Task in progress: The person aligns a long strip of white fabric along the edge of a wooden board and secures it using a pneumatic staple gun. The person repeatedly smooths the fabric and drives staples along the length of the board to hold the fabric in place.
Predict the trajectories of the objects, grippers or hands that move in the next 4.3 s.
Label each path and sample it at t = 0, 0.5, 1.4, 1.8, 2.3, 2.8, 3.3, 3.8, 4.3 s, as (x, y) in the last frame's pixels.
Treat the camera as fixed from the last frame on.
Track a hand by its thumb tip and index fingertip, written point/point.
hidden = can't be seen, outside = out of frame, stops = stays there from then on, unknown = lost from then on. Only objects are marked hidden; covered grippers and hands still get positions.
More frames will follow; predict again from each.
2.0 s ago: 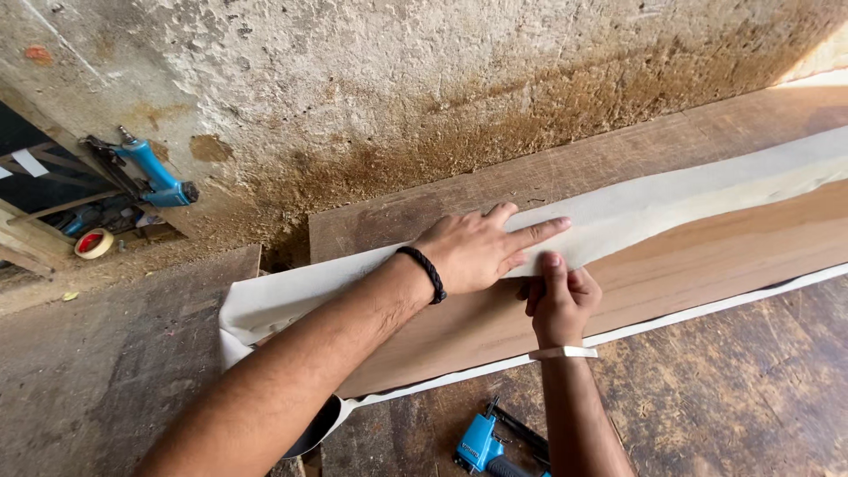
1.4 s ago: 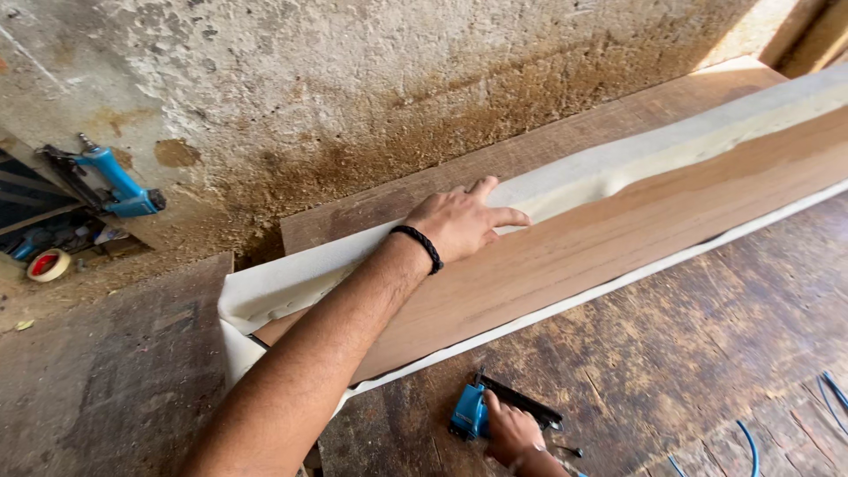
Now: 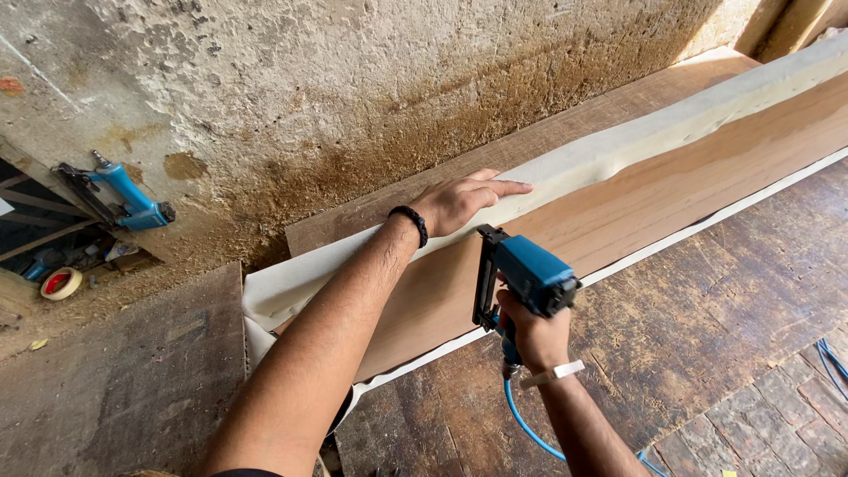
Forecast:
blue pneumatic staple gun: (521, 282) (462, 295) (588, 279) (591, 269) (589, 279) (595, 266) (559, 237) (559, 276) (564, 374)
long wooden board: (610, 219) (588, 227) (668, 188) (684, 191) (677, 197) (683, 185) (684, 181) (668, 188) (646, 206)
long white fabric: (583, 162) (575, 164) (622, 149) (638, 155) (633, 163) (640, 157) (645, 149) (629, 145) (610, 160)
left hand: (494, 187)/(526, 188) (498, 177)/(530, 183) (509, 214)/(499, 221) (520, 303)/(500, 258) (532, 304)/(491, 283) (536, 287)/(530, 267) (517, 232)/(507, 268) (489, 218)/(491, 219) (500, 195)/(475, 189)
right hand: (503, 298)/(505, 279) (449, 319)/(458, 318) (588, 284)/(556, 264) (578, 278)/(552, 256) (588, 293)/(563, 267) (602, 288)/(585, 266) (568, 258)/(543, 243) (551, 317)/(538, 300) (543, 373)/(541, 345)

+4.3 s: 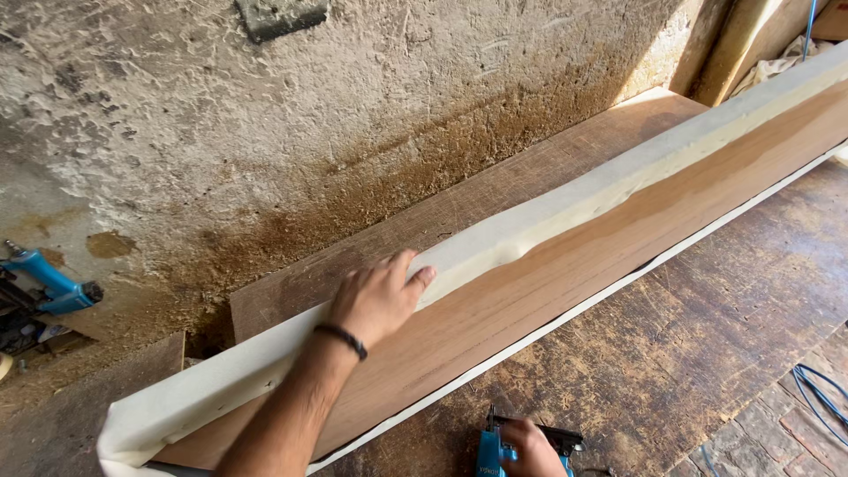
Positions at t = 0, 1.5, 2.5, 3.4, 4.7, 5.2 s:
blue pneumatic staple gun: (514, 445) (566, 409) (502, 451) (592, 271) (529, 298) (538, 400)
long wooden board: (570, 272) (590, 243) (569, 270) (620, 221) (588, 254) (571, 272)
long white fabric: (530, 225) (552, 208) (559, 210) (585, 191) (571, 200) (552, 214)
left hand: (421, 269)/(402, 258) (523, 217)/(516, 191) (523, 243)/(549, 196) (541, 232)/(550, 190) (537, 216)/(544, 193) (525, 202)/(520, 199)
right hand: (499, 440)/(497, 406) (566, 239)/(546, 226) (505, 474)/(503, 427) (576, 285)/(583, 264) (518, 320)/(522, 317) (537, 431)/(544, 423)

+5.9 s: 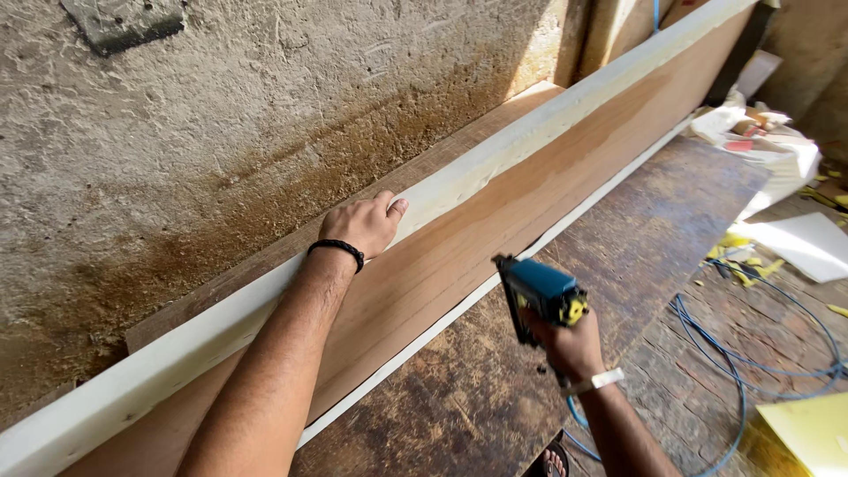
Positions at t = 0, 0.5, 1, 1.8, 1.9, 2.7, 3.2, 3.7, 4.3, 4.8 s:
blue pneumatic staple gun: (537, 294) (507, 221) (513, 289) (515, 332) (520, 339) (582, 342) (608, 290) (596, 277) (595, 278) (606, 208)
long wooden board: (464, 252) (530, 182) (479, 218) (479, 218) (479, 218) (523, 192) (549, 164) (556, 162) (542, 175) (522, 177)
long white fabric: (437, 195) (490, 153) (455, 171) (455, 171) (455, 171) (512, 137) (548, 108) (553, 105) (542, 107) (518, 99)
left hand: (401, 203)/(386, 206) (423, 175)/(411, 192) (325, 149)/(361, 148) (389, 143)/(400, 179) (348, 140)/(380, 161) (499, 155)/(457, 169) (546, 128)/(505, 124) (546, 132)/(506, 128) (537, 126)/(495, 120) (517, 115)/(483, 116)
right hand: (524, 313)/(533, 287) (500, 241)/(504, 232) (519, 307)/(522, 303) (524, 353)/(530, 350) (527, 358)/(531, 353) (587, 357)/(585, 355) (623, 298)/(610, 288) (609, 285)/(603, 279) (612, 291)/(611, 285) (616, 196)/(596, 200)

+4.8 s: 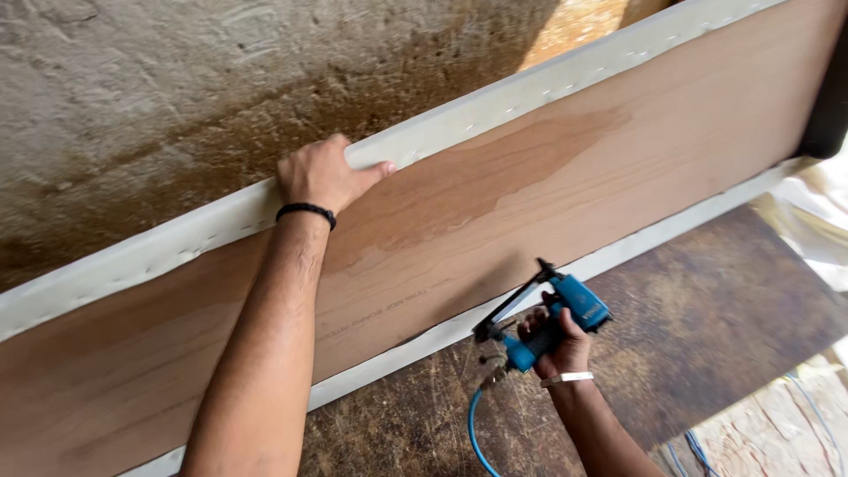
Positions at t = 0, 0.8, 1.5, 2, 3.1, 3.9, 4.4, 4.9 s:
blue pneumatic staple gun: (546, 318) (535, 330) (634, 370) (620, 321) (314, 365) (139, 458) outside outside
long wooden board: (424, 245) (440, 245) (509, 319) (518, 319) (284, 460) stops
long white fabric: (404, 143) (414, 135) (498, 212) (482, 229) (225, 382) outside outside outside
left hand: (394, 169)/(347, 158) (373, 137)/(348, 174) (488, 210)/(459, 237) (482, 239)/(460, 249) outside outside (69, 462)/(75, 453) (71, 467)/(76, 468)
right hand: (564, 309)/(543, 298) (542, 330)/(537, 323) (549, 352)/(547, 343) (572, 316)/(564, 310) (321, 364)/(305, 337) (176, 476)/(143, 465) outside outside

